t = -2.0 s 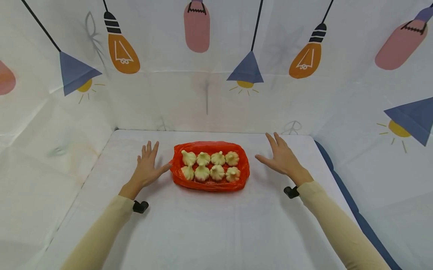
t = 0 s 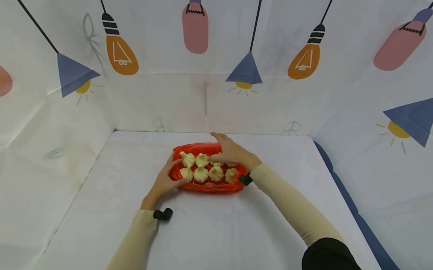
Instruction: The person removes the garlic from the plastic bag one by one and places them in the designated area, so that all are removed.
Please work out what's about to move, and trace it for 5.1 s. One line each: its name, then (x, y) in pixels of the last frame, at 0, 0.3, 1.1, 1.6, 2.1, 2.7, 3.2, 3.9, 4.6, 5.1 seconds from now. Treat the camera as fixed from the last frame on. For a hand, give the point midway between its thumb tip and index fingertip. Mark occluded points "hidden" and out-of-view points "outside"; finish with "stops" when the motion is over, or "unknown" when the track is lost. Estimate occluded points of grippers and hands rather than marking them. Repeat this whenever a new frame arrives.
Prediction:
white garlic bulb: (188, 160) (188, 160) (188, 160) (188, 160) (188, 160) (187, 159) (188, 160) (188, 157) (192, 152) (208, 148)
right hand: (208, 146) (200, 146) (189, 151) (187, 153) (185, 157) (186, 158) (186, 159) (187, 158) (192, 152) (209, 149)

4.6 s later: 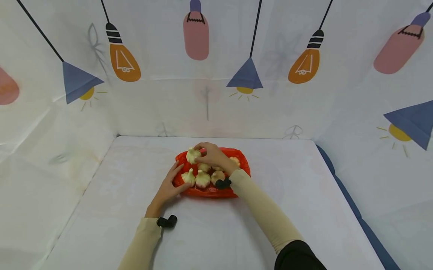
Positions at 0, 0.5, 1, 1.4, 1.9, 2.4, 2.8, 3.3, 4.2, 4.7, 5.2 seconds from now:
white garlic bulb: (194, 156) (209, 152) (227, 149) (240, 146) (253, 149) (260, 154) (262, 156) (259, 156) (255, 154) stops
right hand: (193, 156) (210, 153) (230, 149) (244, 146) (258, 150) (265, 156) (267, 158) (264, 157) (259, 155) (258, 155) (257, 151)

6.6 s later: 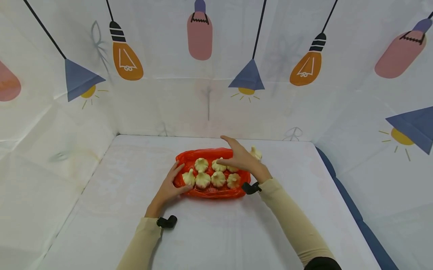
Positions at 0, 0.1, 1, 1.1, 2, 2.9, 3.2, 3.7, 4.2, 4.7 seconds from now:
white garlic bulb: (201, 165) (201, 165) (201, 165) (201, 165) (201, 165) (201, 165) (200, 165) (201, 164) (199, 161) (201, 155)
right hand: (218, 150) (216, 150) (204, 155) (202, 156) (200, 161) (200, 165) (200, 164) (201, 163) (200, 160) (202, 154)

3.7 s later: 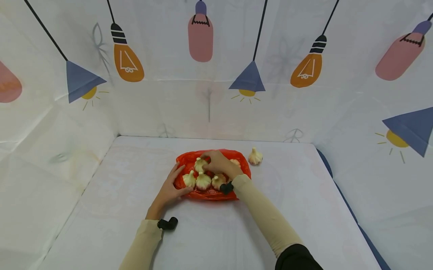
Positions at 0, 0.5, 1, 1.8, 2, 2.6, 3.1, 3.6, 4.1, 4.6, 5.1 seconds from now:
white garlic bulb: (201, 165) (200, 162) (201, 157) (208, 155) (213, 154) (231, 152) (245, 151) (257, 151) (265, 153) (269, 155) (270, 157)
right hand: (201, 164) (201, 161) (202, 155) (210, 154) (215, 154) (233, 152) (249, 150) (262, 151) (271, 151) (275, 154) (275, 156)

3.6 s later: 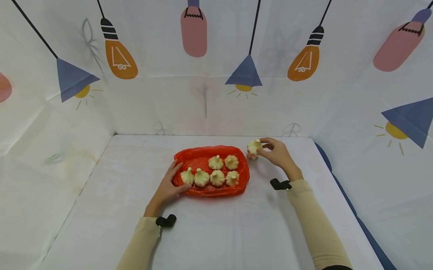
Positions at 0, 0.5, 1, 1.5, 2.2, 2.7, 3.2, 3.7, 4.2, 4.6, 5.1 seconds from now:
white garlic bulb: (254, 147) (263, 149) (267, 151) (267, 152) stops
right hand: (260, 147) (269, 147) (273, 149) (273, 151) (273, 152) (273, 153) (273, 153) (273, 153) (273, 147) (263, 143) (244, 143)

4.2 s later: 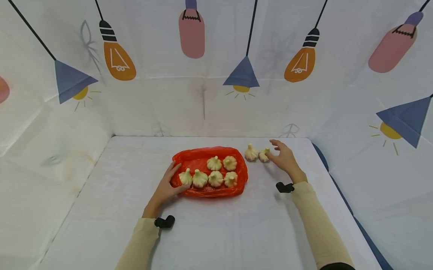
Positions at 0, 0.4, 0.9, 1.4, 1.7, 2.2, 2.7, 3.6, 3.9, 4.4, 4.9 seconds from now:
right hand: (271, 148) (261, 144) (242, 144) (219, 151) (207, 157) (192, 162) (187, 166) (184, 177) (184, 179) (185, 179) (187, 176)

